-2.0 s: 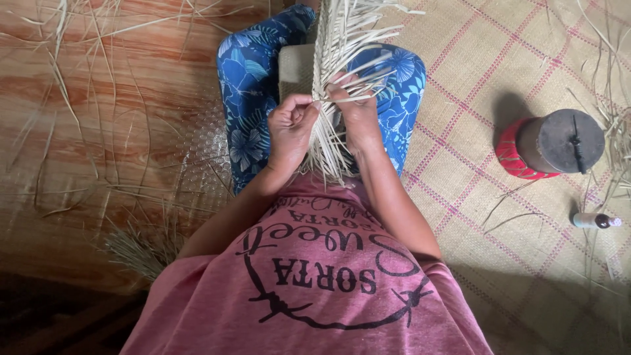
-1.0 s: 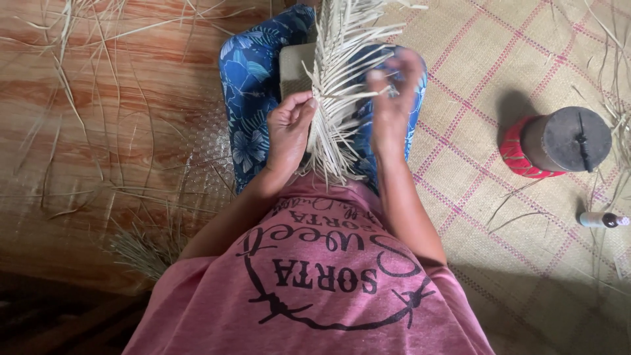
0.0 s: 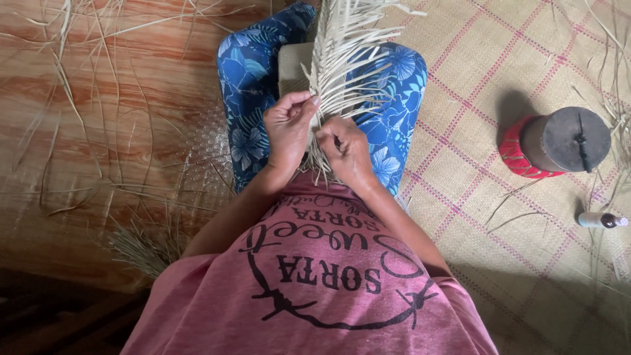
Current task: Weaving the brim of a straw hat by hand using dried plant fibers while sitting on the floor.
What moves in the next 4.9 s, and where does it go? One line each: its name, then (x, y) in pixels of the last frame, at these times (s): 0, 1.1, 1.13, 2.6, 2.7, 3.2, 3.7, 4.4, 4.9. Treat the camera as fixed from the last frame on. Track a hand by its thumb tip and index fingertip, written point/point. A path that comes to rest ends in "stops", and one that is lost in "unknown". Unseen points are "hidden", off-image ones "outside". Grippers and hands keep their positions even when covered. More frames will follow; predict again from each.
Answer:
left hand: (319, 99)/(315, 96) (315, 97)/(316, 103) (316, 98)/(316, 102) (326, 108)/(320, 101) (325, 109)/(320, 102) (328, 110)/(322, 101) (321, 106)/(318, 97) (318, 112)/(316, 93) (322, 104)/(321, 95)
right hand: (315, 130)/(322, 142) (312, 125)/(318, 133) (312, 126)/(318, 134) (334, 94)/(337, 89) (329, 98)/(332, 90) (336, 90)/(336, 86) (336, 91)/(339, 85) (393, 78)/(400, 73) (340, 139)/(337, 143)

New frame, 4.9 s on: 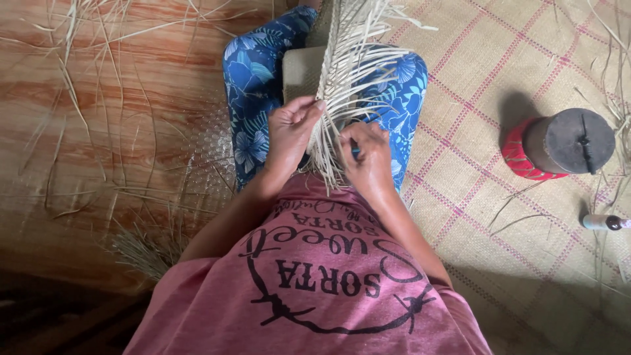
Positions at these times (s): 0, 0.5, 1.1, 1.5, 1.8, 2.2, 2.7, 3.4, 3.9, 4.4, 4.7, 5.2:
left hand: (323, 105)/(322, 96) (324, 106)/(320, 101) (317, 101)/(320, 101) (315, 104)/(322, 105) (301, 110)/(302, 108) (314, 114)/(316, 111) (328, 113)/(326, 110) (321, 106)/(326, 110) (324, 108)/(320, 103) (325, 105)/(325, 100) (329, 109)/(326, 103) (329, 111)/(327, 105)
right hand: (342, 140)/(339, 144) (329, 152)/(334, 165) (393, 111)/(385, 106) (339, 85)/(340, 79) (311, 106)/(312, 104) (326, 108)/(328, 104) (348, 94)/(345, 92) (335, 132)/(333, 139) (334, 142)/(326, 145) (340, 104)/(344, 92) (328, 104)/(333, 97) (335, 97)/(339, 87)

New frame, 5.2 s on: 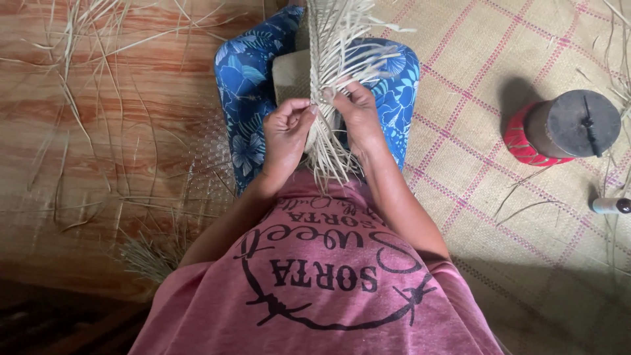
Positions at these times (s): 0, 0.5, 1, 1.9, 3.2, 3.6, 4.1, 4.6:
partly woven straw hat: (322, 85) (324, 81) (331, 71) (329, 80) (319, 79) (317, 87) stops
left hand: (318, 108)/(316, 102) (316, 101)/(318, 99) (320, 93)/(322, 90) (313, 88)/(317, 88) (321, 109)/(317, 102) (314, 110)/(310, 105) (295, 95)/(311, 100) (318, 103)/(312, 100)
right hand: (323, 94)/(326, 83) (330, 85)/(330, 81) (333, 84)/(333, 83) (347, 74)/(348, 70) (326, 124)/(324, 127) (319, 140)/(317, 145) (345, 131)/(338, 139) (319, 122)/(321, 129)

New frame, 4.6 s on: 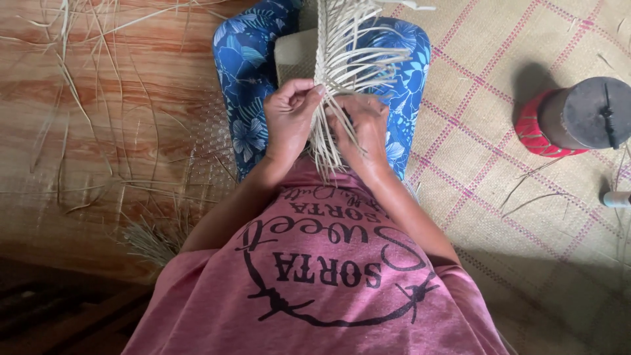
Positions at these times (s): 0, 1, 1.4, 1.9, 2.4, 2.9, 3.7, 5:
left hand: (325, 89)/(319, 85) (313, 82)/(314, 85) (301, 72)/(317, 83) (320, 81)/(319, 76) (316, 84)/(313, 80) (306, 97)/(305, 93) (326, 92)/(321, 84) (314, 96)/(320, 93)
right hand: (326, 110)/(328, 117) (333, 128)/(331, 134) (335, 107)/(331, 121) (324, 103)/(324, 120) (313, 126)/(322, 141) (344, 117)/(344, 114) (330, 83)/(337, 77) (343, 120)/(338, 124)

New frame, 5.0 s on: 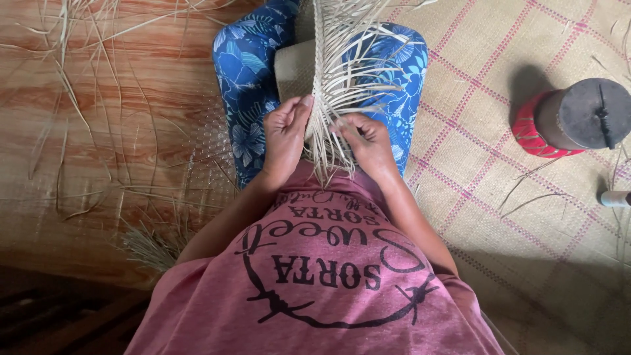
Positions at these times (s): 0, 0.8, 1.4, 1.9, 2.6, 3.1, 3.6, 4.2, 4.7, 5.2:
left hand: (309, 102)/(316, 99) (302, 90)/(311, 96) (313, 99)/(313, 89) (313, 95)/(311, 85) (317, 93)/(316, 84) (299, 94)/(312, 97) (322, 103)/(319, 95) (317, 101)/(316, 96) (320, 97)/(317, 93) (302, 88)/(314, 96)
right hand: (338, 125)/(334, 129) (354, 116)/(348, 114) (327, 78)/(325, 73) (324, 76)/(322, 73) (329, 67)/(328, 64) (375, 152)/(367, 155) (331, 117)/(331, 119) (327, 117)/(326, 119) (321, 129)/(325, 141) (345, 126)/(345, 117)

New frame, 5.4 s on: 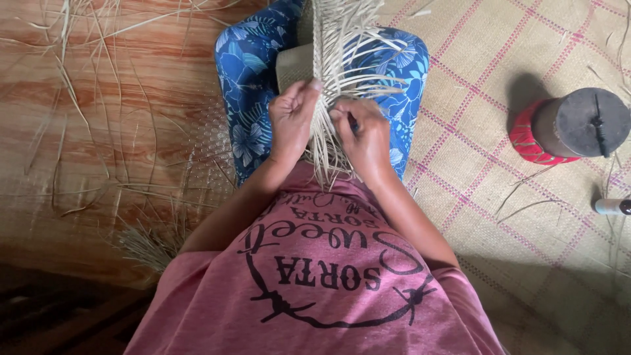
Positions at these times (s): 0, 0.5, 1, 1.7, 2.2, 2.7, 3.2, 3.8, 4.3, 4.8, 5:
left hand: (317, 82)/(324, 87) (309, 91)/(310, 91) (302, 87)/(305, 90) (312, 114)/(312, 106) (319, 106)/(318, 98) (319, 108)/(319, 95) (321, 99)/(318, 85) (326, 104)/(323, 87) (325, 105)/(322, 87) (329, 106)/(325, 95) (328, 104)/(325, 97)
right hand: (338, 110)/(336, 108) (313, 116)/(315, 120) (319, 137)/(318, 144) (338, 117)/(335, 119) (334, 92)/(338, 83) (343, 80)/(342, 73) (367, 139)/(366, 134) (338, 118)/(336, 119) (340, 120)/(334, 117) (328, 121)/(331, 122) (327, 122)/(329, 129)

